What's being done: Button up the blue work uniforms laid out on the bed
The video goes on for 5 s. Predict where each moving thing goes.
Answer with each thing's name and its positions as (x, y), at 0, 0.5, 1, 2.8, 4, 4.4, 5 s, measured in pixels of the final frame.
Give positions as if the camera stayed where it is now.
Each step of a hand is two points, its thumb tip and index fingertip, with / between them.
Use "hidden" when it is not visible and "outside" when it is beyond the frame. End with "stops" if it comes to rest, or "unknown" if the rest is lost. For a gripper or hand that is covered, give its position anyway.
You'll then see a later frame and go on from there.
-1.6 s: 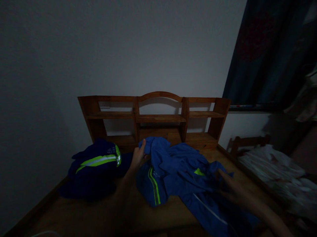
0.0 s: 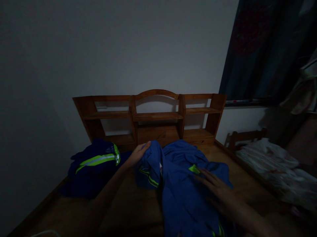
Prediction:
blue work shirt with thin neon stripes: (186, 182) (184, 185) (183, 189) hidden (118, 90) (119, 76) (109, 67)
left hand: (151, 143)/(154, 148) (144, 150)/(146, 149) (139, 147)/(143, 140) unknown
right hand: (209, 203)/(197, 185) (202, 209)/(189, 204) (184, 191)/(175, 184) unknown

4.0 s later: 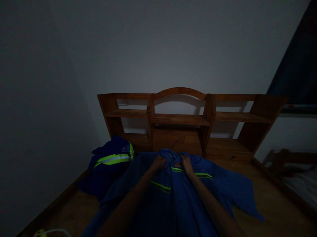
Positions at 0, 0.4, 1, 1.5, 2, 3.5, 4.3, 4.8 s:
blue work shirt with thin neon stripes: (174, 201) (175, 192) (173, 193) (173, 188) (176, 195) (173, 200) stops
left hand: (168, 156)/(167, 159) (166, 148)/(167, 150) (170, 167)/(170, 167) (169, 170)/(170, 169) (171, 167)/(173, 168) (173, 169)/(170, 166) (173, 169)/(169, 167) (174, 172)/(170, 168)
right hand: (180, 154)/(179, 156) (184, 151)/(179, 151) (178, 171)/(175, 170) (177, 169)/(173, 169) (177, 167)/(174, 166) (176, 170)/(175, 167) (176, 171)/(175, 168) (176, 172)/(176, 170)

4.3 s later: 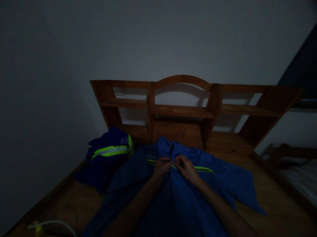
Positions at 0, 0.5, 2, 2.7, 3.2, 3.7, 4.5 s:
blue work shirt with thin neon stripes: (173, 194) (173, 194) (174, 195) (173, 195) (173, 204) (190, 200) (183, 203)
left hand: (174, 162)/(169, 159) (175, 164)/(171, 160) (175, 162)/(171, 158) (176, 162)/(174, 158) (134, 156)/(134, 154) (131, 138)/(131, 139) (177, 199)/(179, 196)
right hand: (177, 164)/(175, 161) (177, 165)/(177, 163) (176, 163)/(177, 161) (226, 179)/(228, 172) (231, 176)/(228, 177) (238, 149)/(238, 141) (195, 209)/(184, 203)

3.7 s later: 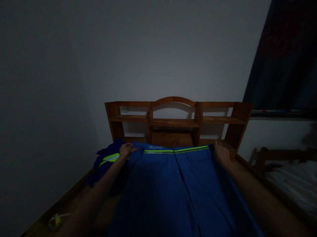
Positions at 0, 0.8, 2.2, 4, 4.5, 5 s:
blue work shirt with thin neon stripes: (182, 191) (177, 193) (177, 198) (176, 195) (178, 196) (178, 197)
left hand: (135, 144)/(134, 146) (172, 192)/(174, 189) (176, 187)/(173, 186) (125, 188)/(124, 189) (136, 163)/(135, 162) (138, 160)/(140, 150)
right hand: (217, 149)/(216, 143) (186, 196)/(178, 192) (180, 191)/(178, 190) (237, 194)/(239, 192) (219, 171)/(217, 173) unknown

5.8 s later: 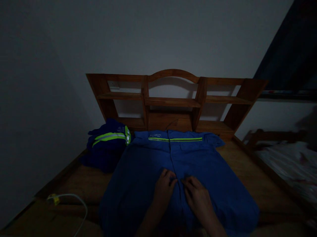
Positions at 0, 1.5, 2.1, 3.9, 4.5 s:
left hand: (175, 180)/(176, 178) (176, 175)/(177, 173) (178, 172)/(177, 169) (140, 139)/(136, 133) (174, 189)/(179, 184)
right hand: (188, 187)/(180, 180) (182, 177)/(180, 176) (183, 175)/(182, 174) (213, 143)/(215, 141) (192, 203)/(184, 192)

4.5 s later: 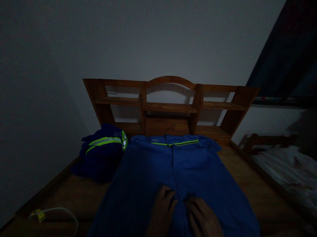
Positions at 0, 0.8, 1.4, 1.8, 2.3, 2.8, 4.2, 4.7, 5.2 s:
left hand: (174, 199)/(178, 193) (173, 194)/(173, 197) (176, 193)/(179, 192) (176, 195)/(179, 196) (178, 192)/(178, 191) (175, 192)/(175, 190) (175, 203)/(176, 200) unknown
right hand: (193, 214)/(184, 202) (190, 206)/(182, 196) (188, 202)/(180, 192) (184, 194)/(181, 194) (184, 196)/(183, 196) (183, 197)/(180, 193) (190, 186)/(189, 190) unknown

